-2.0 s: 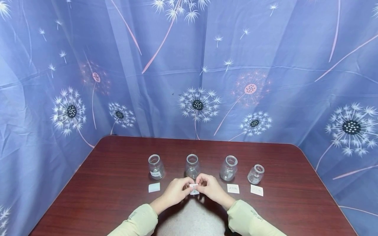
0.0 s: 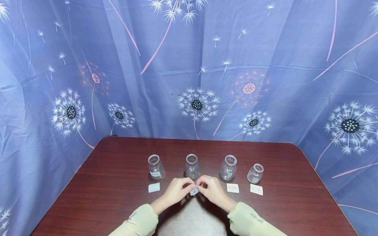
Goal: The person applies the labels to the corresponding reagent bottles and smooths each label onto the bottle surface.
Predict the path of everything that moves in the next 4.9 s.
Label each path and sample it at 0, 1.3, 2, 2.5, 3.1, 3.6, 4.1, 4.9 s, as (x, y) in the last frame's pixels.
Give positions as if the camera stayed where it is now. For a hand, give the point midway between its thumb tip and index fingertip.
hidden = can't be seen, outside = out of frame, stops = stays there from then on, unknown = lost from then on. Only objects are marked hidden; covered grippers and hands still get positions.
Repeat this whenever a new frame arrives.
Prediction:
white sticker label with writing: (194, 191) (195, 195) (194, 195) (194, 196) (195, 194) (195, 195) (195, 194) (204, 185)
white label backing paper: hidden hidden hidden hidden hidden hidden (194, 195) (194, 186)
right hand: (199, 187) (198, 191) (198, 193) (198, 193) (199, 192) (199, 191) (198, 192) (208, 181)

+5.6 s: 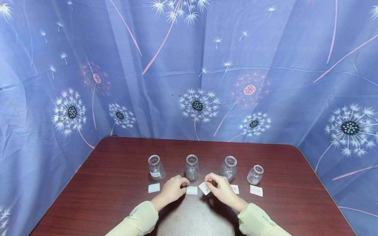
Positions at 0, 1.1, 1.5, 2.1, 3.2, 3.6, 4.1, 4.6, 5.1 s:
white sticker label with writing: (204, 188) (195, 183) (193, 181) (191, 178) (191, 174) stops
left hand: (190, 187) (191, 185) (190, 184) (189, 179) (190, 176) (187, 172) (191, 166) stops
right hand: (207, 183) (203, 180) (200, 180) (198, 178) (200, 173) (199, 169) (196, 166) (200, 165) (197, 168)

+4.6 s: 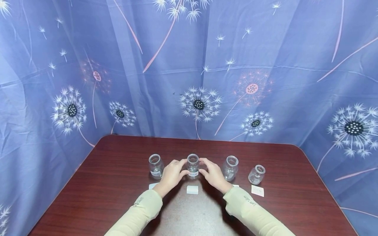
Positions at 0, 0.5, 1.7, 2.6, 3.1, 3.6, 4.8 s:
left hand: (190, 167) (193, 168) (190, 167) (205, 159) (228, 180) (233, 188) (233, 191)
right hand: (201, 165) (198, 168) (199, 166) (218, 161) (237, 179) (239, 188) (239, 190)

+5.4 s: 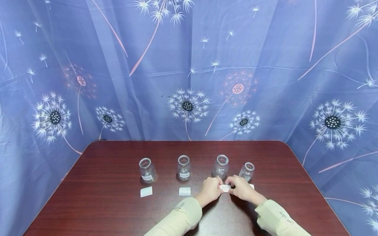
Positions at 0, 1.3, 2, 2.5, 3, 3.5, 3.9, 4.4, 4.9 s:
white sticker label with writing: (225, 188) (224, 181) (223, 179) (221, 180) (222, 182) stops
left hand: (224, 189) (222, 179) (221, 178) (221, 179) (221, 180) stops
right hand: (231, 189) (231, 183) (228, 185) (227, 178) (227, 180) stops

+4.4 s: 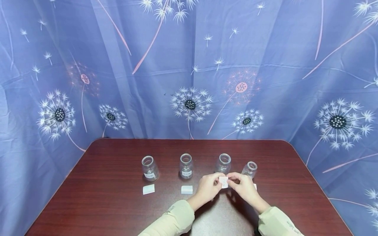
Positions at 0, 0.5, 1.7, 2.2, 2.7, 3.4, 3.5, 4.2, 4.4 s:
white sticker label with writing: (224, 182) (225, 183) (226, 187) (226, 188) (226, 188) (231, 185) (233, 184) stops
right hand: (229, 180) (229, 180) (230, 185) (230, 185) (230, 186) (234, 185) (236, 184) (239, 182) (238, 182)

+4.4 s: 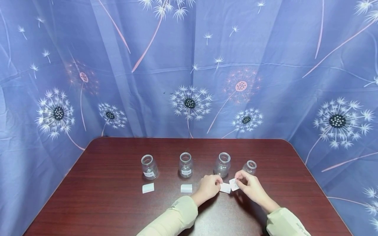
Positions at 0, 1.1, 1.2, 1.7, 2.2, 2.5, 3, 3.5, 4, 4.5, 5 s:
white sticker label with writing: (234, 184) (230, 189) (230, 189) (227, 183) (225, 180) (224, 176) (224, 173) stops
left hand: (222, 185) (229, 186) (229, 186) (222, 182) (222, 180) (221, 177) (221, 175) stops
right hand: (238, 181) (232, 186) (232, 186) (232, 182) (232, 179) (232, 176) (231, 173) (231, 173) (233, 170) (229, 165) (228, 164)

